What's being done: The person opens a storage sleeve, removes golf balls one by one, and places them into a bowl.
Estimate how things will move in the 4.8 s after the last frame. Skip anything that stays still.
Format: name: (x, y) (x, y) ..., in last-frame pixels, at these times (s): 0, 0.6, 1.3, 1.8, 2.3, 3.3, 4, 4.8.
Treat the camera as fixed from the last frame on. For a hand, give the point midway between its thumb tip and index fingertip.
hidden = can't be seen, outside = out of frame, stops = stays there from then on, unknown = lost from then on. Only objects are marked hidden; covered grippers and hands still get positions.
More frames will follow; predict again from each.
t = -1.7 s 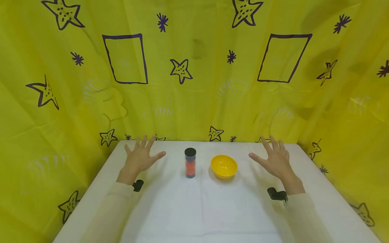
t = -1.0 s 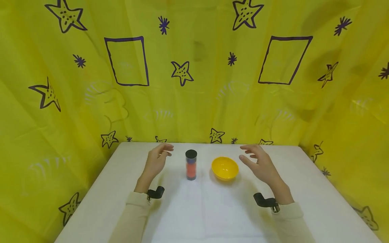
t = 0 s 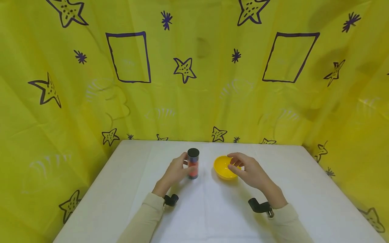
clear plastic storage sleeve: (193, 165) (197, 167) (200, 166) (200, 168) (202, 170) (200, 174) (198, 178) (197, 180)
black round cap: (193, 153) (199, 157) (210, 162) (213, 166) (216, 168) (215, 172) (212, 177) (211, 179)
blue golf ball: (193, 159) (198, 163) (204, 164) (206, 168) (208, 170) (208, 173) (204, 178) (203, 180)
orange golf ball: (193, 165) (197, 169) (197, 166) (197, 169) (198, 171) (197, 174) (194, 178) (193, 180)
left hand: (197, 163) (202, 165) (207, 167) (208, 170) (210, 173) (206, 177) (202, 181) (201, 183)
right hand: (231, 163) (223, 168) (220, 167) (216, 169) (216, 171) (216, 175) (213, 182) (213, 183)

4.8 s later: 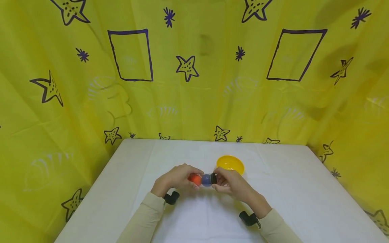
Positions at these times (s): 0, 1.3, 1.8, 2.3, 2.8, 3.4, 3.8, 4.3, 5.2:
clear plastic storage sleeve: (199, 180) (192, 168) (193, 166) (195, 164) (195, 163) (197, 161) (199, 162) (201, 164) (202, 165)
black round cap: (213, 179) (212, 183) (212, 188) (215, 192) stops
blue golf ball: (206, 180) (199, 167) (201, 166) (201, 163) (202, 162) (205, 161) (207, 164) (211, 166) (217, 167)
orange golf ball: (196, 180) (189, 169) (190, 167) (191, 164) (191, 163) (194, 161) (196, 162) (198, 164) (205, 165)
orange golf ball: hidden (183, 169) (184, 167) (184, 165) (184, 163) (185, 161) (186, 161) (189, 163) (194, 164)
left hand: (204, 183) (196, 171) (198, 169) (199, 167) (198, 166) (200, 164) (202, 165) (204, 167) (206, 167)
right hand: (215, 183) (215, 186) (215, 191) (218, 195) (218, 194) (219, 174) (219, 169) stops

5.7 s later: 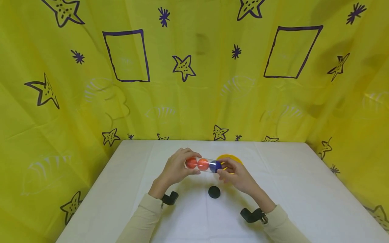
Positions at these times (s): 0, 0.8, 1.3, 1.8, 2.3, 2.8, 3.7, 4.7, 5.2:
blue golf ball: (215, 166) (218, 166) (222, 163) (230, 158) (235, 158) (235, 161) (233, 166) (228, 170) (228, 170)
right hand: (219, 168) (219, 168) (224, 165) (233, 160) (238, 159) (238, 162) (237, 167) (241, 162) (228, 167)

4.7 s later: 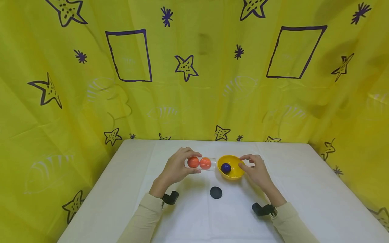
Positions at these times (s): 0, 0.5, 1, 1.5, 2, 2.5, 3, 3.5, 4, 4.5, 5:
orange golf ball: (205, 163) (207, 164) (214, 166) (222, 167) (223, 167) (224, 166) (227, 163) (233, 160) (239, 158) (241, 160) (240, 162)
orange golf ball: (193, 162) (195, 163) (202, 165) (209, 165) stops
right hand: (243, 162) (230, 167) (222, 170) (223, 169) (223, 169) (225, 168) (229, 165) (236, 162) (242, 158) (244, 160) (243, 164)

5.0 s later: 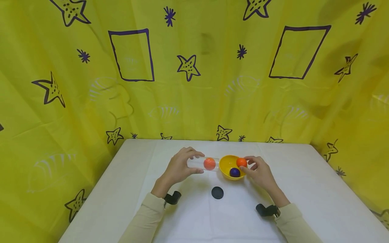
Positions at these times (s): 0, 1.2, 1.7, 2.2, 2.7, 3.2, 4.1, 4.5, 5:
orange golf ball: (210, 163) (210, 164) (210, 163) (209, 163) (212, 164) (219, 166) (228, 164) (236, 159) (241, 156)
right hand: (245, 164) (248, 163) (243, 160) (231, 165) (223, 172) (223, 170) (231, 165) (238, 160) (244, 157)

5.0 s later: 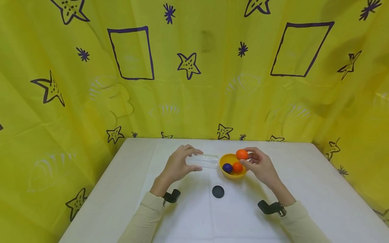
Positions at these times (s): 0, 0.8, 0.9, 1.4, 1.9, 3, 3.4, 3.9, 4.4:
orange golf ball: (242, 155) (244, 156) (244, 157) (243, 160) (243, 161) (241, 159) (228, 164) stops
right hand: (245, 156) (247, 157) (247, 157) (246, 160) (246, 162) (247, 160) (247, 160) (249, 159) (250, 163)

